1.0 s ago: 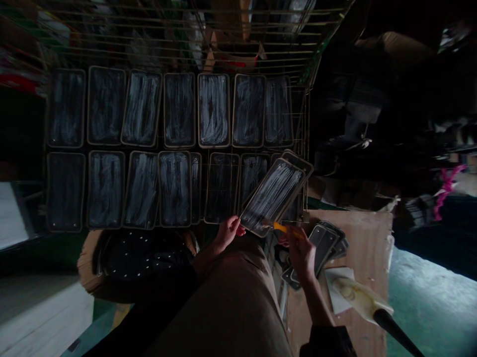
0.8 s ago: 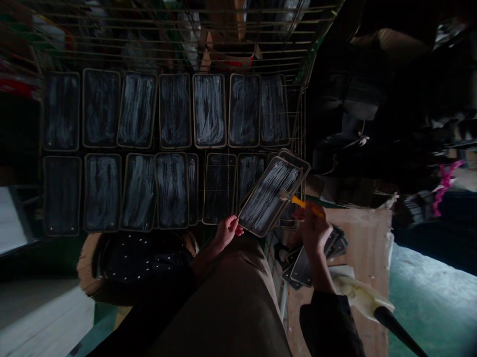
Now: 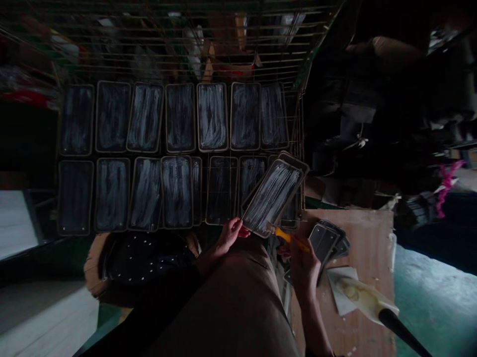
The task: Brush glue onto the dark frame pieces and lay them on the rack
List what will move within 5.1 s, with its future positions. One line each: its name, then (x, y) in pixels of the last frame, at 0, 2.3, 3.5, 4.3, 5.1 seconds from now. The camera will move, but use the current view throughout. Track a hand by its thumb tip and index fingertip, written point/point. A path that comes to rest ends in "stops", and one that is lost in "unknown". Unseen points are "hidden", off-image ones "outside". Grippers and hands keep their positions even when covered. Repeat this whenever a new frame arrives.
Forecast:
orange-handled glue brush: (285, 236) (346, 222) (284, 216) (286, 187) (281, 200)
dark rectangular frame piece: (271, 197) (288, 109) (281, 110) stops
dark rectangular frame piece: (296, 164) (296, 164) (276, 191) stops
left hand: (245, 220)/(243, 225) (282, 137)/(278, 137) (255, 213)/(249, 218) stops
right hand: (291, 241)/(289, 239) (352, 232)/(349, 223) (287, 229)/(282, 222) (293, 192)/(289, 189) (290, 206)/(286, 202)

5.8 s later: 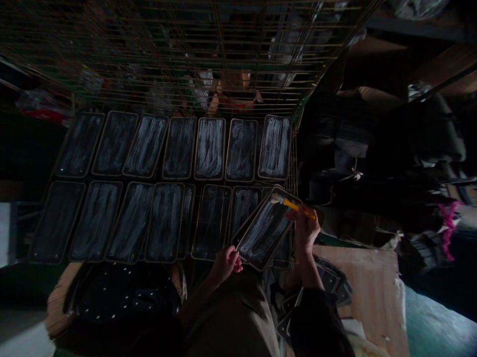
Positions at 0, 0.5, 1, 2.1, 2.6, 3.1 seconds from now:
orange-handled glue brush: (292, 205) (297, 202) (295, 223) (282, 254) (285, 262) (263, 293)
right hand: (301, 210)/(300, 207) (304, 207)/(303, 205) (299, 230)/(298, 224) (285, 267)/(282, 259) (286, 281)/(284, 270) (264, 302)/(262, 290)

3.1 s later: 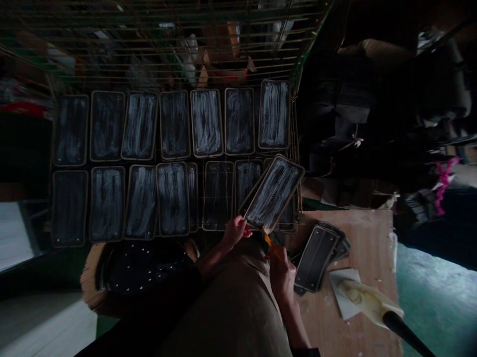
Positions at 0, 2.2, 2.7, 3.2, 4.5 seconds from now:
orange-handled glue brush: (273, 247) hidden (279, 206) (279, 221) (354, 304)
dark rectangular frame piece: (274, 193) (269, 200) (211, 199) (197, 191) (197, 191)
dark rectangular frame piece: (253, 194) (253, 194) (253, 194) (253, 194) (266, 193)
left hand: (249, 220)/(246, 224) (232, 224)/(239, 218) (187, 233)/(192, 229) (188, 234)/(191, 239) (267, 210)/(259, 203)

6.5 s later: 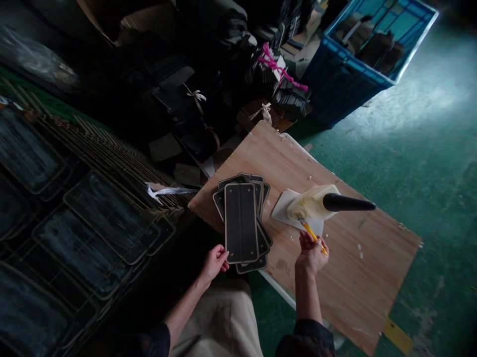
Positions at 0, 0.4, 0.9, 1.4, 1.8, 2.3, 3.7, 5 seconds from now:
orange-handled glue brush: (311, 232) (314, 234) (291, 232) (248, 201) (246, 212) (244, 235) (231, 262) (226, 195)
dark rectangular frame piece: (241, 222) (240, 223) (235, 223) (231, 224) (228, 224) (228, 222) stops
right hand: (319, 237)/(321, 239) (322, 242)/(322, 240) (300, 242)/(299, 234) (250, 208)/(246, 200) (248, 220)/(245, 212) (249, 249)/(244, 241) (237, 273)/(231, 267) (231, 205)/(226, 199)

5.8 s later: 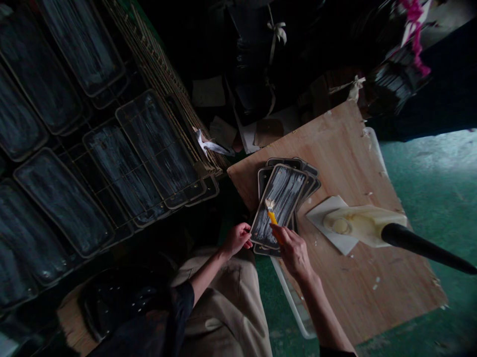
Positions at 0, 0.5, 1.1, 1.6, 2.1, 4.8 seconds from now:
orange-handled glue brush: (274, 219) (270, 255) (299, 213) (286, 225) (285, 198) (242, 258)
dark rectangular frame piece: (278, 206) (278, 205) (277, 206) (278, 207) (278, 208) (109, 182)
left hand: (253, 235)/(252, 232) (254, 235)/(252, 232) (254, 236)/(253, 232) (256, 235)/(253, 233) (254, 235)/(254, 232) (92, 253)/(107, 255)
right hand: (277, 236)/(270, 227) (280, 270)/(273, 261) (303, 231)/(299, 221) (295, 234)/(288, 226) (290, 212)/(285, 205) (246, 299)/(255, 258)

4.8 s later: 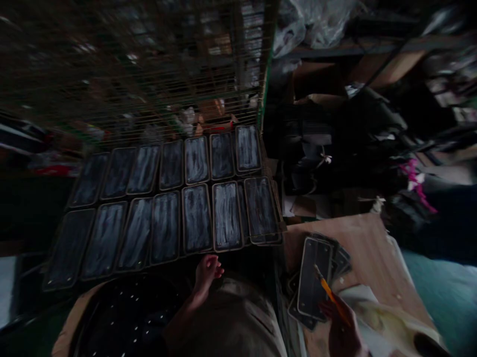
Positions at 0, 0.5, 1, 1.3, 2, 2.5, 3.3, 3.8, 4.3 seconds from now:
orange-handled glue brush: (328, 291) (341, 276) (339, 278) (335, 315) (342, 274) (331, 312) (322, 303) (328, 280) (330, 261)
left hand: (224, 256)/(220, 260) (300, 311)/(290, 308) (304, 306)/(301, 311) (305, 304)/(300, 309) (302, 298)/(298, 300) (304, 298)/(299, 300) (302, 297)/(299, 300) stops
right hand: (335, 312)/(334, 294) (345, 292)/(340, 282) (343, 293)/(337, 282) (341, 334)/(333, 322) (345, 286)/(339, 277) (339, 320)/(331, 314) (331, 318)/(321, 308) (336, 280)/(329, 277) (335, 273)/(328, 264)

